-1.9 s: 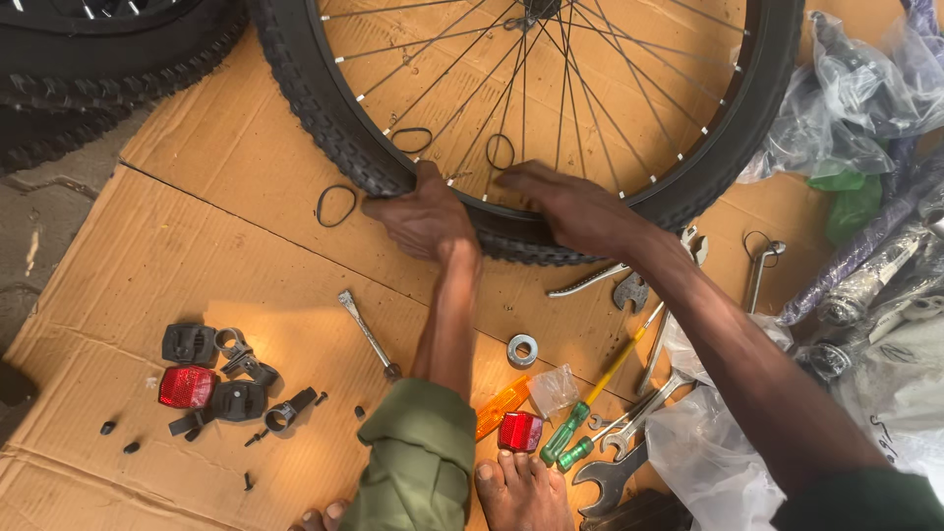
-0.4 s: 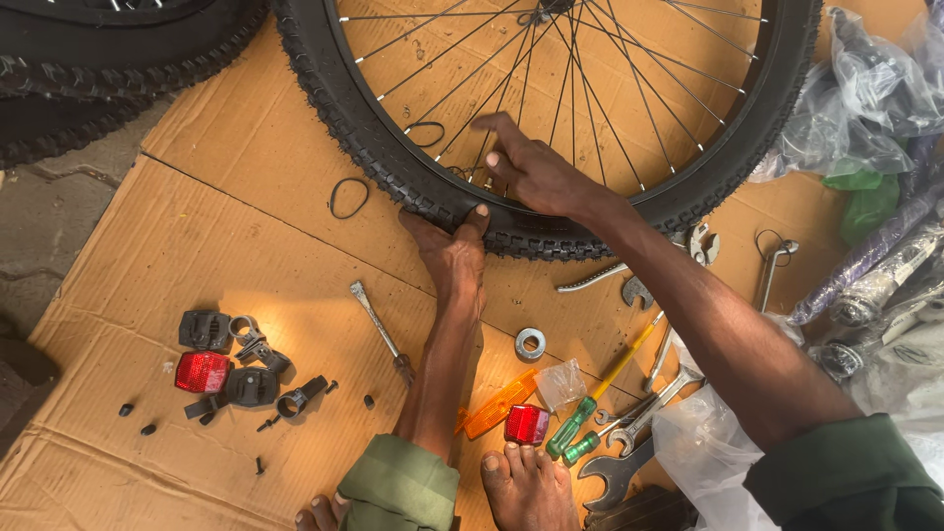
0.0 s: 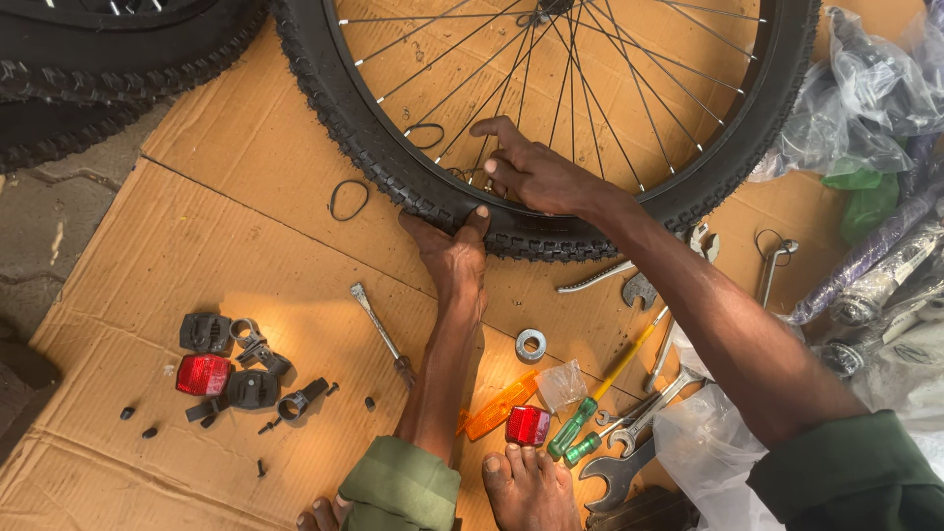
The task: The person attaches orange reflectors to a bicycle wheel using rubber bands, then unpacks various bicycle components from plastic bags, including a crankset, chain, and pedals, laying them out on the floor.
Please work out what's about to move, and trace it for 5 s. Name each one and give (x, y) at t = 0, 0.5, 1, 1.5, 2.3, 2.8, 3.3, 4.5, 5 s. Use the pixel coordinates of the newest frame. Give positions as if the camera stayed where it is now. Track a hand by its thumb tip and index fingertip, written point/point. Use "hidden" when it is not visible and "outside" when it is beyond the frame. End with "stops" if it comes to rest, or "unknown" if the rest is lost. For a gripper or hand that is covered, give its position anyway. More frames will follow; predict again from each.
bicycle wheel with black knobby tire: (549, 22) (548, 23) (549, 25) (548, 21) (558, 42) (562, 41) (561, 52) (523, 89) (548, 41)
orange spoke reflector: (501, 404) (501, 404) (501, 404) (501, 404) (501, 404) (490, 373) (490, 310) (475, 306) (475, 306)
orange spoke reflector: hidden hidden hidden hidden (433, 446) (446, 417) (429, 250) stops
left hand: (485, 213)/(421, 194) (484, 215)/(421, 198) (485, 214)/(423, 197) (482, 211)/(415, 194) (455, 184)/(442, 169) (367, 154)/(313, 107) (333, 168)/(334, 111) (344, 176)/(376, 111) (393, 96)/(372, 97)
right hand: (487, 161)/(479, 140) (480, 157)/(472, 137) (475, 157)/(467, 132) (482, 160)/(474, 145) (484, 376)/(479, 354) (492, 391)/(471, 366) (496, 252)/(486, 242) (253, 407)/(232, 388) (399, 418)/(392, 384)

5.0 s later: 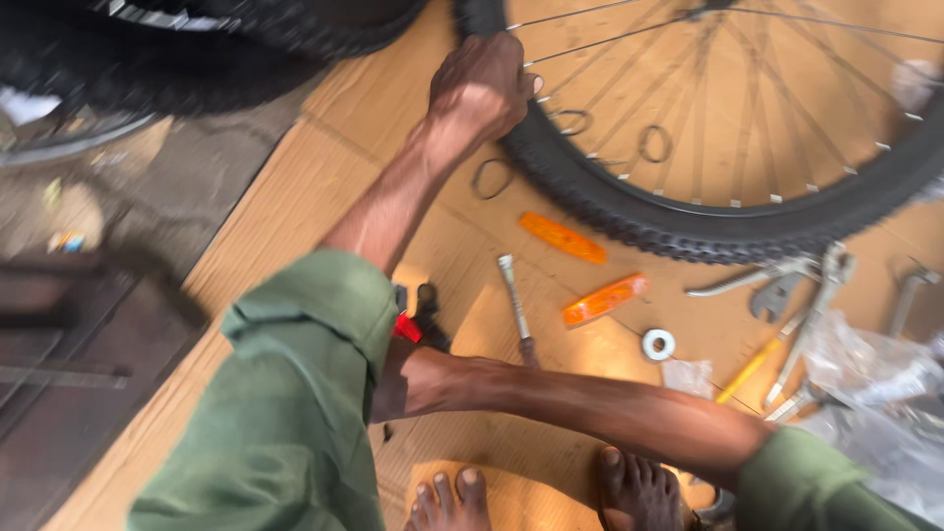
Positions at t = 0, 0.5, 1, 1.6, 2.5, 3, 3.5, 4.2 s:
bicycle wheel with black knobby tire: (715, 37) (693, 36) outside (825, 28) stops
orange spoke reflector: (605, 299) (605, 299) (585, 288) (684, 232) (728, 98) (667, 117) (673, 127) (664, 125)
left hand: (535, 78)/(510, 77) (560, 147)/(504, 129) (543, 160)/(468, 147) (633, 150)/(622, 140) (657, 125)/(656, 129) (654, 113)/(660, 114) (645, 110)/(656, 119) (642, 118)/(661, 127)
right hand: (499, 400)/(496, 365) (661, 286)/(654, 282) (598, 297)/(596, 272) (694, 223)/(686, 220) (733, 129)/(724, 124) (710, 124)/(694, 121) (724, 123)/(725, 130) (693, 125)/(690, 121)

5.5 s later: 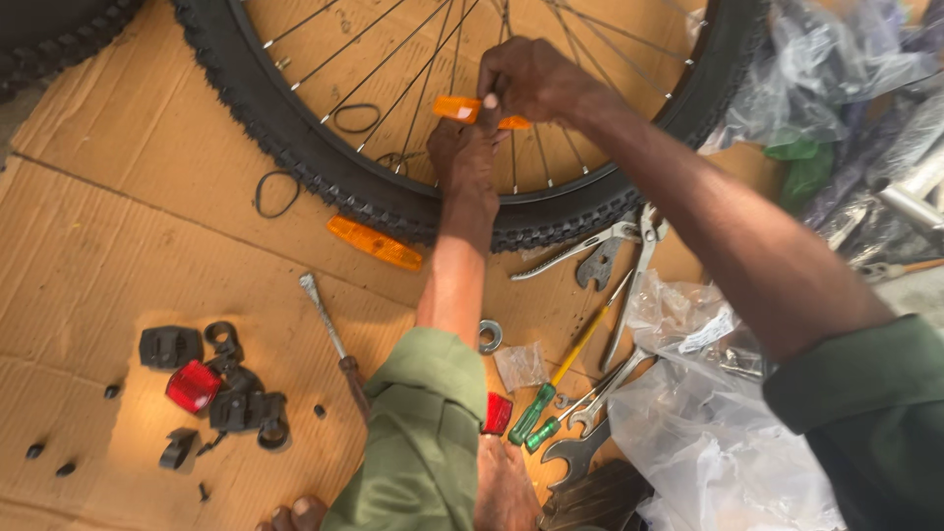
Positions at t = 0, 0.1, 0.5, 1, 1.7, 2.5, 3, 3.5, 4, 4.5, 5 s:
bicycle wheel with black knobby tire: (479, 22) (479, 22) (479, 22) (479, 22) outside outside outside outside outside stops
orange spoke reflector: (478, 112) (479, 113) (479, 115) (468, 112) (453, 142) outside outside hidden hidden hidden hidden
orange spoke reflector: (375, 243) (375, 243) (375, 243) (375, 243) (375, 243) (411, 305) (613, 78) (581, 68) (539, 113) (523, 47) (586, 13)
left hand: (494, 93)/(485, 98) (498, 94)/(490, 102) (490, 104)/(486, 110) (441, 111)/(427, 122) (377, 152)/(283, 150) (358, 85)/(256, 75) (340, 109)/(265, 132) (386, 86)/(326, 53) (428, 135)/(431, 97) (516, 132)/(500, 105) (514, 131)/(511, 113)
right hand: (492, 106)/(490, 96) (501, 109)/(496, 100) (489, 129)/(498, 101) (469, 165)/(477, 94) (449, 225)/(477, 119) (420, 316)/(416, 294) (608, 108)/(620, 88) (595, 97)/(586, 79) (561, 139)/(557, 125) (561, 69)/(550, 55) (623, 41)/(617, 27)

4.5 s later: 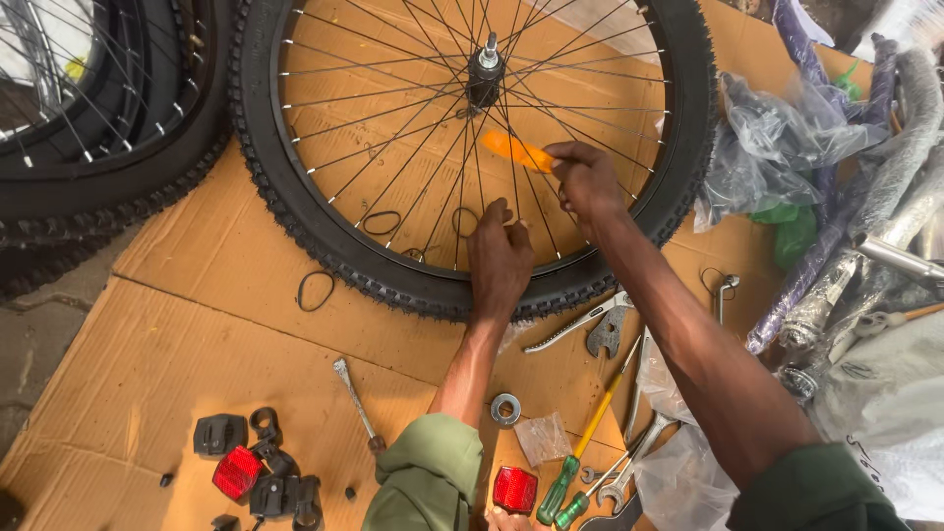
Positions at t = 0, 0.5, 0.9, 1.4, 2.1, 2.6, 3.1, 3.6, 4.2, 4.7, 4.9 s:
orange spoke reflector: (519, 150) (568, 121) (506, 168) (470, 161) (450, 187) (450, 195) (450, 198) (441, 196) (445, 198) (451, 200) (452, 201)
left hand: (520, 219)/(504, 198) (518, 218)/(514, 204) (468, 222)/(460, 204) (454, 184)/(440, 180) (450, 184)/(456, 184) (443, 185)/(453, 191) (440, 182)/(453, 192) (463, 177)/(462, 195) (463, 187)/(457, 197) (461, 193)/(455, 201) (462, 198)/(457, 201)
right hand: (555, 164)/(544, 154) (604, 138)/(598, 128) (541, 178)/(535, 172) (503, 182)/(500, 173) (505, 198)/(507, 183) (483, 188)/(479, 183) (467, 193)/(463, 190) (459, 183)/(458, 177) (456, 203)/(463, 204) (459, 192)/(464, 191) (452, 207)/(460, 195)

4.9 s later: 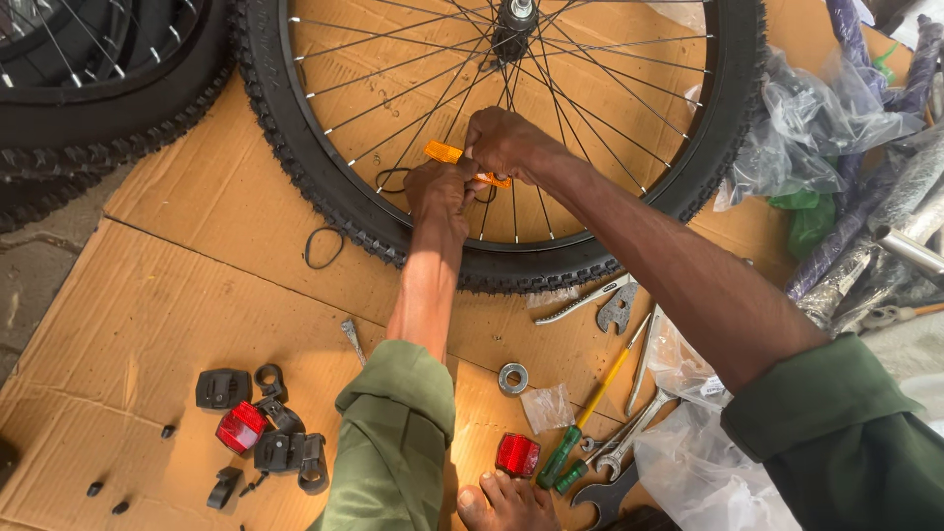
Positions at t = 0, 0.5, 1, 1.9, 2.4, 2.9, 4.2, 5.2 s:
bicycle wheel with black knobby tire: (504, 53) (504, 53) (505, 52) (531, 43) outside outside hidden hidden
orange spoke reflector: (466, 164) (449, 156) (436, 187) (489, 144) hidden hidden hidden hidden
red square reflector: (516, 456) (516, 456) (516, 456) (516, 456) (516, 456) (516, 456) hidden (398, 413)
brown-handled screwdriver: (354, 341) (354, 341) (354, 341) (354, 341) (354, 341) (354, 341) (354, 341) (303, 328)
left hand: (475, 162)/(469, 164) (423, 144)/(426, 161) (368, 183)/(291, 183) (509, 263)/(477, 174) outside (339, 88)/outside (302, 284)/(331, 190) (335, 334)/(356, 323)
right hand: (463, 170)/(472, 158) (453, 203)/(469, 146) (428, 279)/(461, 173) (703, 122)/(703, 106) unknown

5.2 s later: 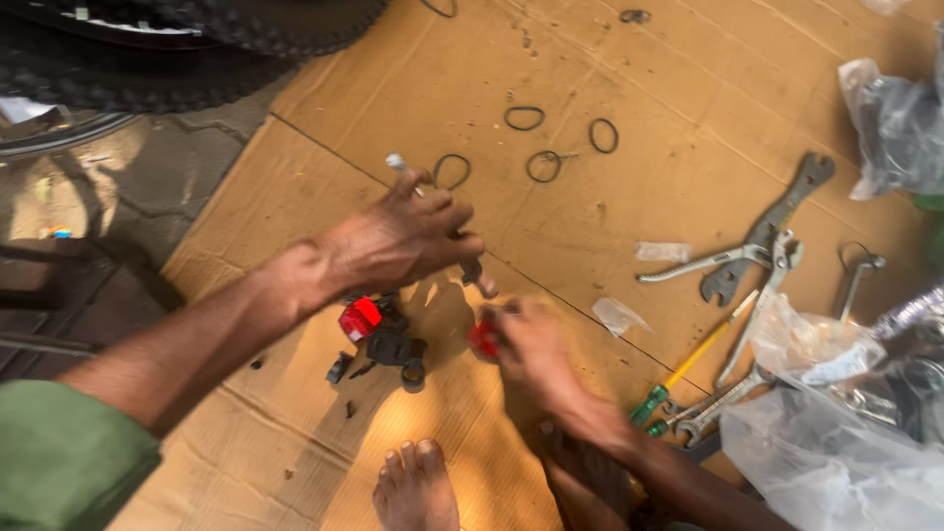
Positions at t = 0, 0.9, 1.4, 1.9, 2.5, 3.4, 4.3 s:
red square reflector: (487, 338) (384, 324) (384, 324) (384, 324) (384, 324) hidden hidden
brown-handled screwdriver: (443, 226) (467, 318) (477, 356) (734, 304) hidden hidden hidden
small square clear plastic bag: (619, 316) (619, 316) (656, 324) hidden hidden hidden hidden
silver slip-joint pliers: (755, 273) (755, 273) (749, 276) (730, 302) (785, 279) hidden (805, 357)
flat dark cone wrench: (767, 229) (767, 229) (767, 229) (767, 229) (757, 226) hidden (864, 289)
left hand: (439, 256)/(460, 249) (376, 429)/(426, 411) (406, 369)/(444, 346) (700, 306)/(682, 295) (696, 372)/(698, 343) (627, 267)/(639, 266) (663, 308)/(679, 285)
right hand: (483, 324)/(483, 306) (444, 289)/(428, 271) (641, 327)/(648, 314) (758, 381)/(764, 390) (700, 290)/(707, 286) (678, 440)/(675, 432) outside

